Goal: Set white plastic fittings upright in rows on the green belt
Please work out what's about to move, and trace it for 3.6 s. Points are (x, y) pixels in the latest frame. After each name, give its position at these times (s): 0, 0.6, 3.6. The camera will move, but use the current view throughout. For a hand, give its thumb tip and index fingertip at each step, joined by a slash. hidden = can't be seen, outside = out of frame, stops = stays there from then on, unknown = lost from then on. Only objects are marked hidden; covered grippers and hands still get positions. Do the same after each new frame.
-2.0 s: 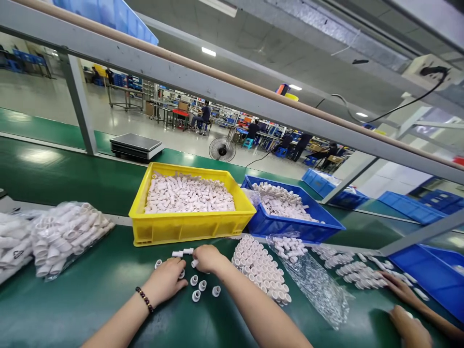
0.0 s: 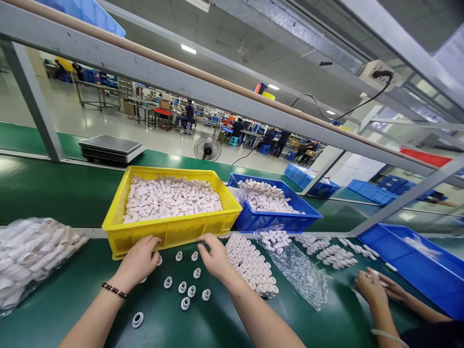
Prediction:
left hand: (156, 249)/(161, 242) (180, 282)/(184, 285) unknown
right hand: (200, 245)/(196, 243) (199, 297)/(193, 287) (218, 304)/(213, 307)

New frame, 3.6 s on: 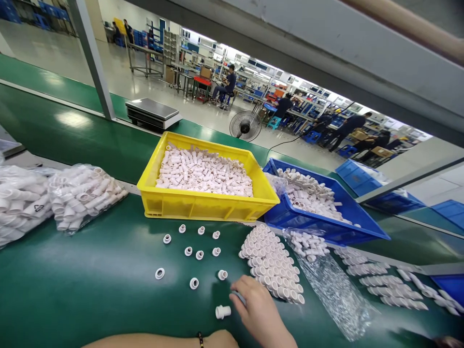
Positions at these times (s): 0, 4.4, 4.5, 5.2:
bunch of white plastic fittings: hidden (240, 263) (236, 312) (218, 322)
right hand: (235, 293)/(230, 294) (244, 278)/(233, 271) (237, 333)/(227, 322) (212, 347)/(211, 329)

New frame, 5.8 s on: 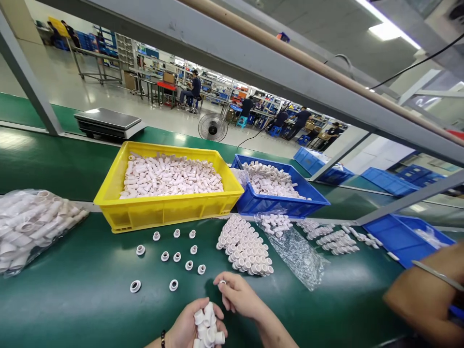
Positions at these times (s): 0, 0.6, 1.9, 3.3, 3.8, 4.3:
bunch of white plastic fittings: (207, 327) (206, 335) (173, 347) outside outside outside
white plastic fitting: hidden hidden (200, 298) hidden (223, 301) (223, 301)
left hand: (210, 296)/(221, 316) (214, 302)/(219, 320) (178, 299)/(191, 327) (165, 326)/outside (167, 324)/outside (160, 336)/(174, 333)
right hand: (217, 283)/(214, 286) (219, 341)/(211, 324) (205, 299)/(203, 302) (187, 308)/(185, 305) (171, 332)/(164, 312) (166, 300)/(162, 297)

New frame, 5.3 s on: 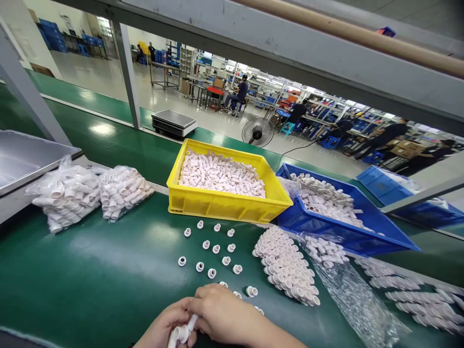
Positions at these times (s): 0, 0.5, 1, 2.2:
left hand: (191, 313)/(198, 317) (182, 331)/(193, 321) (189, 293)/(197, 319) (183, 280)/(198, 296)
right hand: (192, 324)/(191, 317) (199, 251)/(189, 244) (194, 247)/(193, 245) (245, 250)/(243, 249)

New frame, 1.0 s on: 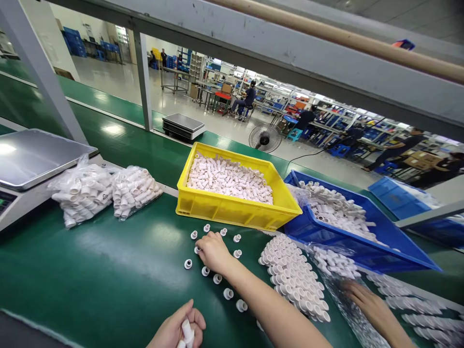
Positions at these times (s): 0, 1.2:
left hand: (195, 298)/(203, 326) (190, 284)/(205, 302)
right hand: (201, 251)/(200, 249) (252, 258)/(250, 256)

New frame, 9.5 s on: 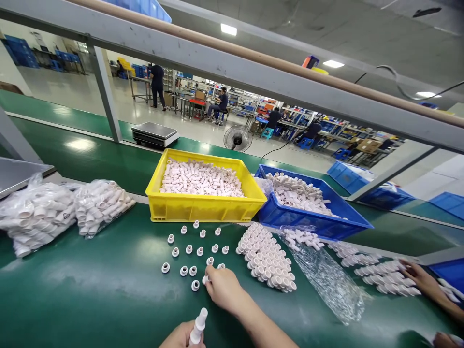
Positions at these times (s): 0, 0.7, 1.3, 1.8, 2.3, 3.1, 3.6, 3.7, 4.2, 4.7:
bunch of white plastic fittings: (198, 329) (203, 330) (204, 334) (204, 338) (200, 339) (194, 337) (145, 314) (149, 319) (148, 324) (138, 281)
white plastic fitting: hidden (227, 281) (215, 305) (204, 305) (204, 304) (204, 304) hidden hidden hidden hidden
white plastic fitting: hidden hidden hidden hidden (227, 316) (198, 310) (183, 307) (185, 305) hidden hidden
white plastic fitting: hidden hidden hidden hidden hidden hidden (151, 305) (159, 306) (175, 295) (175, 289)
left hand: (209, 341)/(197, 345) (207, 340)/(210, 339) unknown
right hand: (210, 280)/(208, 278) (229, 286)/(223, 273) (220, 311)/(212, 307) (214, 307)/(202, 294) (225, 321)/(224, 321) (205, 340)/(199, 335) (187, 312)/(188, 310) (183, 318)/(185, 304) (179, 300)/(177, 298) (177, 295)/(176, 284)

